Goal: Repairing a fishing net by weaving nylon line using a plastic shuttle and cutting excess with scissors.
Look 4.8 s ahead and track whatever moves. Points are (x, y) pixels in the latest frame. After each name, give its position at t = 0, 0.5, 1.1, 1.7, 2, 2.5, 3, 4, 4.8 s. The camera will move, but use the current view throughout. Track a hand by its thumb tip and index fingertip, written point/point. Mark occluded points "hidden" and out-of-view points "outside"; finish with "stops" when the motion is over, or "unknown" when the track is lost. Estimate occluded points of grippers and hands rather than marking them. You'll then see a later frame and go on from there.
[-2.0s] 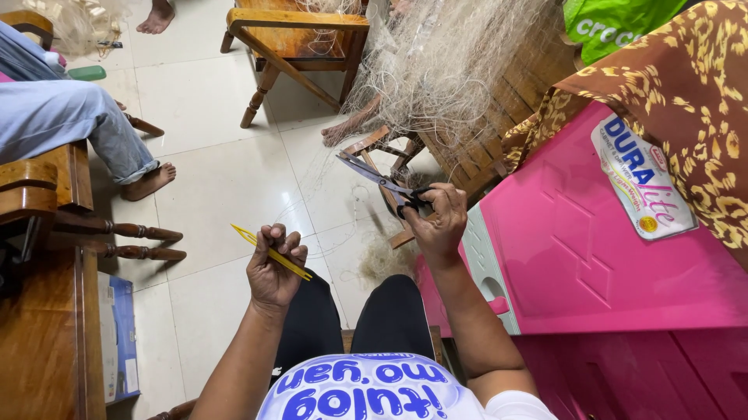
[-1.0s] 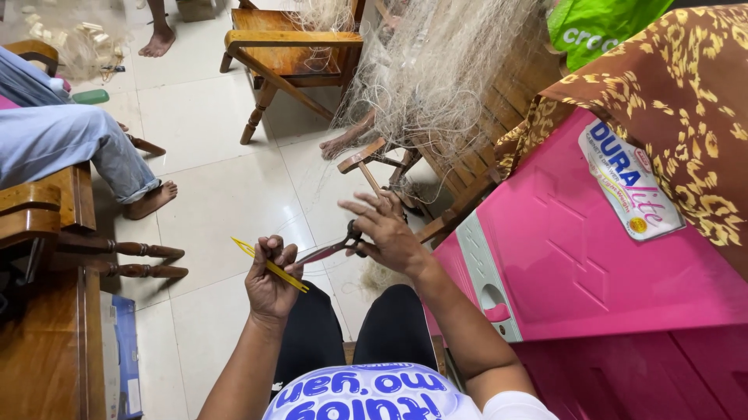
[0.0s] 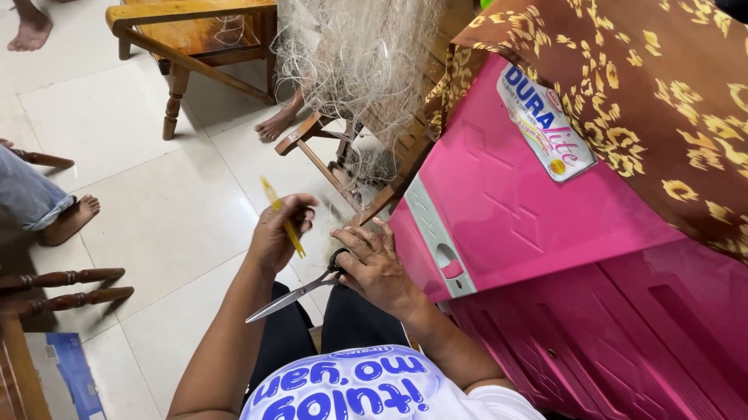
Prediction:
yellow plastic netting shuttle: (283, 217) (337, 182) (275, 189) (240, 204) (248, 202) (234, 203) (230, 206) (232, 206) (232, 213)
black-handled scissors: (307, 288) (318, 298) (319, 281) (300, 276) (311, 269) (307, 273) (354, 212) (342, 205) (329, 213)
left hand: (294, 198)/(310, 197) (356, 179)/(364, 201) (277, 157)/(297, 152) (216, 176)/(230, 173) (217, 175)/(236, 187) (217, 179)/(242, 193) (217, 181)/(244, 195) (220, 183)/(244, 197) (225, 191)/(253, 205)
right hand: (329, 275)/(341, 263) (341, 285)/(350, 270) (340, 270)/(350, 256) (322, 270)/(330, 255) (323, 272)/(329, 257) (324, 276)/(336, 258) (362, 245)/(377, 243) (354, 234)/(370, 230) (326, 255)/(345, 245)

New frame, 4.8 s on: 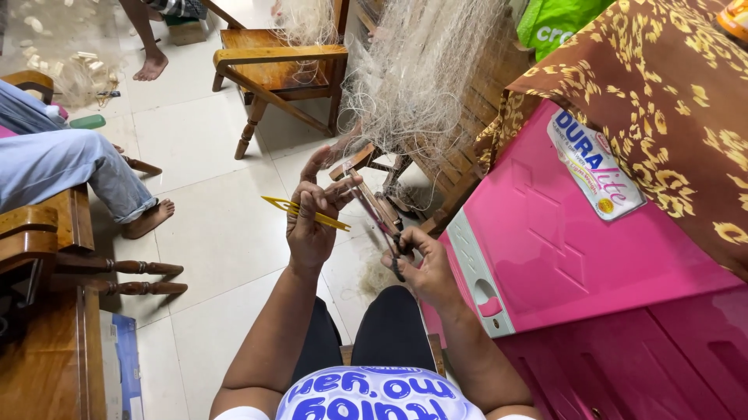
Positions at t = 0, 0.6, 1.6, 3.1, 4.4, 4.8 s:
yellow plastic netting shuttle: (306, 212) (314, 216) (309, 214) (303, 195) (320, 205) (328, 205)
black-handled scissors: (383, 226) (380, 222) (409, 229) hidden hidden hidden
left hand: (304, 193)/(324, 208) (312, 195)/(330, 210) (304, 191)/(323, 205) (294, 172)/(310, 174) (310, 185)/(334, 176) (306, 200)/(331, 158)
right hand: (376, 264)/(395, 258) (379, 253)/(398, 252) (396, 245)/(410, 250) (444, 382)/(445, 373) (343, 223)/(356, 207) (345, 209)/(336, 202)

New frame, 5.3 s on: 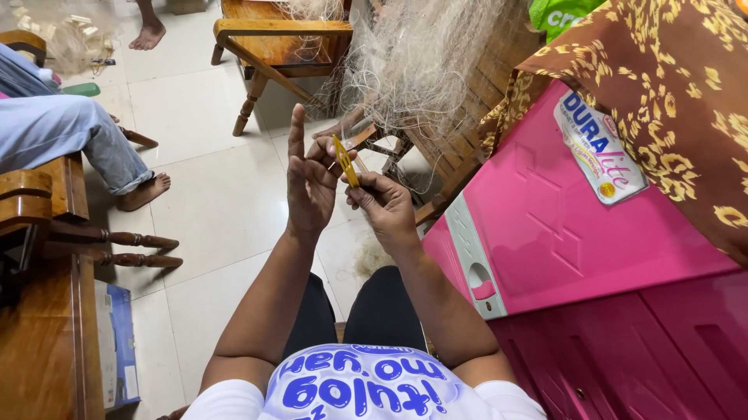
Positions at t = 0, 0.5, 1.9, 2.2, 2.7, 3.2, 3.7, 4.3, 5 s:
yellow plastic netting shuttle: (346, 163) (363, 155) (474, 158) (470, 172) (430, 154) (424, 153) (420, 154) (404, 164) (405, 154)
left hand: (287, 158)/(296, 110) (332, 196)/(303, 114) (364, 178)/(312, 122) (360, 176)/(312, 119) (351, 171)/(305, 119) (356, 172)/(315, 119) (320, 141)/(335, 140) (357, 148)/(333, 144) (360, 151)/(338, 150)
right hand: (351, 187)/(347, 182) (363, 180)/(359, 172) (446, 176)/(438, 165) (446, 182)/(437, 183) (413, 172)/(398, 168) (386, 156)/(386, 160) (395, 150)/(392, 158) (390, 151)/(388, 153) (392, 150)/(390, 149)

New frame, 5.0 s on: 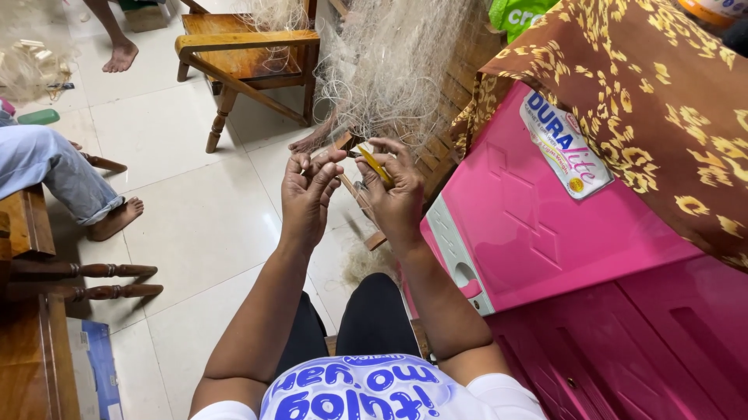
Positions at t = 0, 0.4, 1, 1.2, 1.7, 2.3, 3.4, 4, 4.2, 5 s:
yellow plastic netting shuttle: (375, 166) (368, 159) (362, 165) (362, 164) (365, 161) (361, 162) (364, 165) (362, 166) (366, 164) (352, 97)
left hand: (330, 165)/(308, 166) (335, 165)/(309, 166) (337, 161)/(304, 165) (336, 161)/(305, 167) (324, 160)/(303, 170) (334, 167)/(304, 171) (333, 163)/(302, 168) (335, 165)/(301, 167) (333, 162)/(300, 165) (311, 158)/(281, 165)
right hand: (361, 162)/(360, 162) (347, 166)/(346, 164) (345, 167)/(346, 169) (344, 169)/(344, 168) (343, 167)/(341, 165) (342, 167)/(340, 167) (341, 170)/(341, 170) (342, 169)/(341, 169) (342, 171)/(340, 171) (363, 117)/(344, 95)

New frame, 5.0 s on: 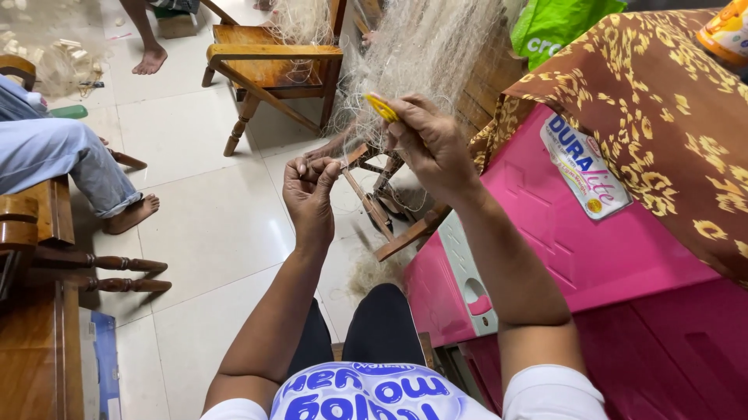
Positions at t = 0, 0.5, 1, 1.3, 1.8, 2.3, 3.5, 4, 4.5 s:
yellow plastic netting shuttle: (383, 110) (365, 93) (362, 96) (363, 106) (358, 142) (353, 262) (367, 233) (385, 226) (401, 176)
left hand: (335, 165)/(306, 169) (340, 170)/(312, 173) (346, 168)/(316, 172) (349, 169)/(318, 173) (344, 169)/(315, 173) (341, 171)/(309, 175) (360, 183)/(336, 200) (341, 167)/(308, 182) (342, 177)/(312, 187)
right hand: (392, 128)/(376, 107) (347, 122)/(360, 133) (362, 123)/(350, 133) (362, 134)/(351, 141) (373, 170)/(346, 182) (334, 305)/(323, 302) (356, 210)/(345, 193) (381, 228)/(372, 216) (365, 175)/(364, 173)

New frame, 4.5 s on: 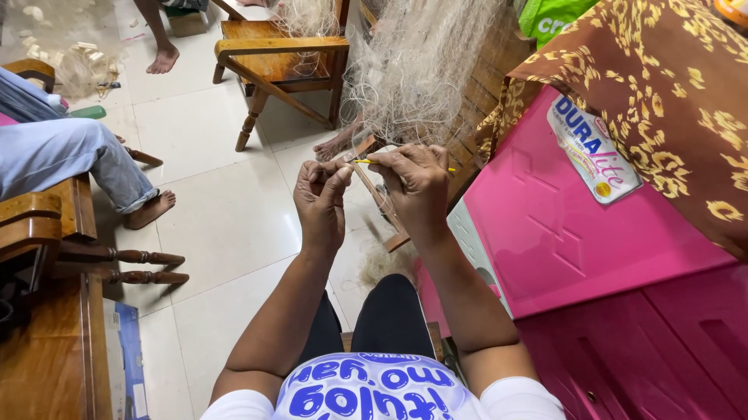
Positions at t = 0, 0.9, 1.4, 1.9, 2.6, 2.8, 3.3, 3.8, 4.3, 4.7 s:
yellow plastic netting shuttle: (403, 165) (357, 163) (371, 157) (362, 168) (365, 167) (372, 166) (367, 228) (422, 217) (403, 224) (395, 252)
left hand: (346, 167)/(316, 178) (355, 170)/(327, 178) (350, 176)/(326, 180) (357, 174)/(329, 176) (358, 173)/(328, 176) (360, 174)/(330, 177) (357, 173)/(327, 179) (357, 176)/(327, 182) (361, 178)/(331, 187) (365, 186)/(327, 192)
right hand: (367, 164)/(366, 162) (345, 179)/(349, 154) (343, 178)/(349, 162) (374, 164)/(367, 157) (384, 183)/(353, 168) (350, 204)/(355, 169) (358, 256)/(361, 262) (418, 222)/(421, 209) (378, 213)/(374, 210) (401, 229)/(389, 206)

